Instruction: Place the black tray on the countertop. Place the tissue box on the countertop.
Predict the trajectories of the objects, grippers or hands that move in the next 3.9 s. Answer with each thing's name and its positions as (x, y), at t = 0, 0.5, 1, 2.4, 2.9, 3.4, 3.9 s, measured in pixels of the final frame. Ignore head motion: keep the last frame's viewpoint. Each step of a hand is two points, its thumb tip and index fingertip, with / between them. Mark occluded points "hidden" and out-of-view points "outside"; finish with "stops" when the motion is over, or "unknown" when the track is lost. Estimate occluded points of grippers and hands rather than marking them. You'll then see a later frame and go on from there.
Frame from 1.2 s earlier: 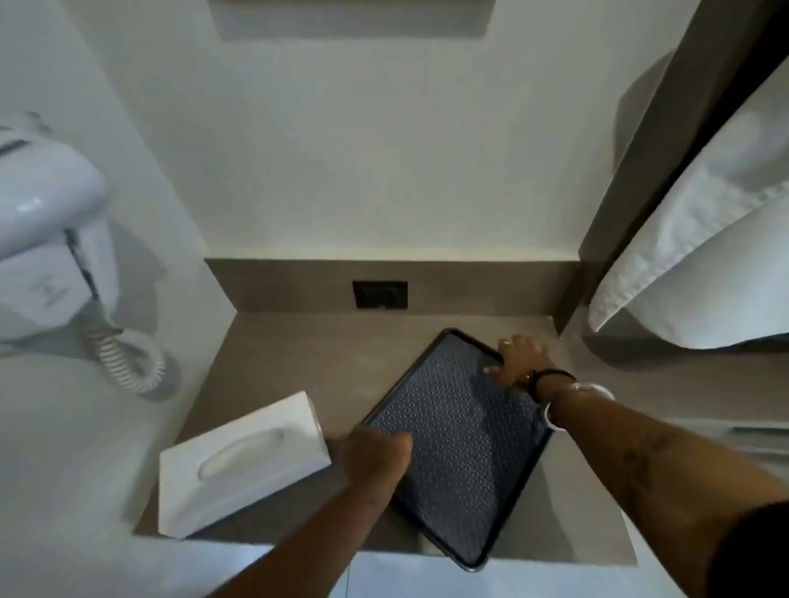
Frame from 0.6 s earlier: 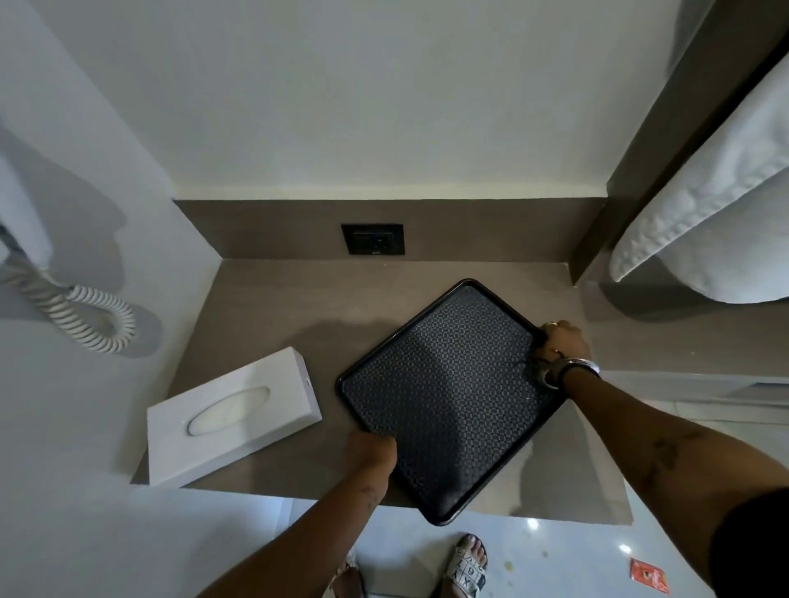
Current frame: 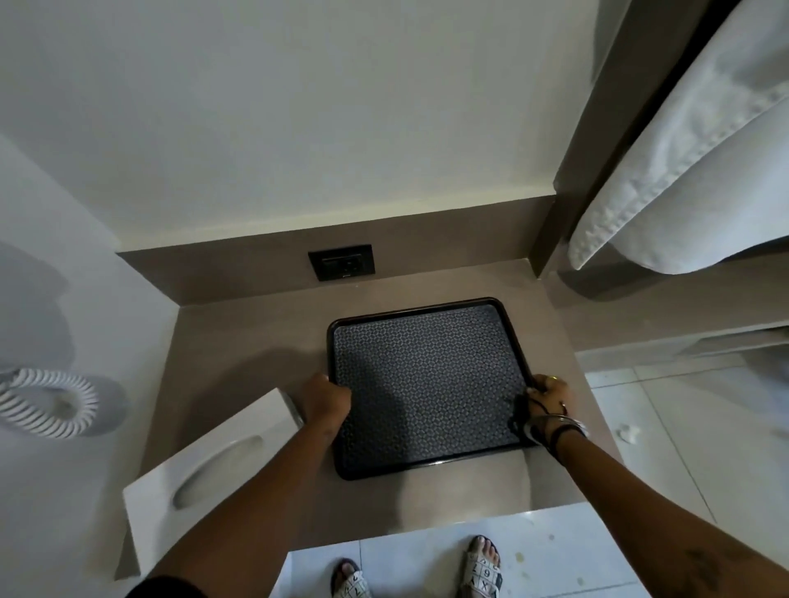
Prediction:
black textured tray: (430, 386) (427, 385) (429, 381) (411, 333) stops
white tissue box: (216, 475) (216, 475) (216, 475) (216, 475) (226, 469) (195, 365) (188, 361)
left hand: (341, 391)/(340, 394) (361, 382)/(322, 382) (421, 490)/(390, 443) (305, 445)/(264, 386) (237, 525)/(216, 424) (234, 382)/(162, 348) (227, 362)/(165, 348)
right hand: (531, 394)/(524, 391) (517, 403)/(542, 385) (448, 469)/(469, 425) (356, 501)/(358, 443) (328, 523)/(333, 450) (323, 521)/(328, 450) (333, 520)/(335, 451)

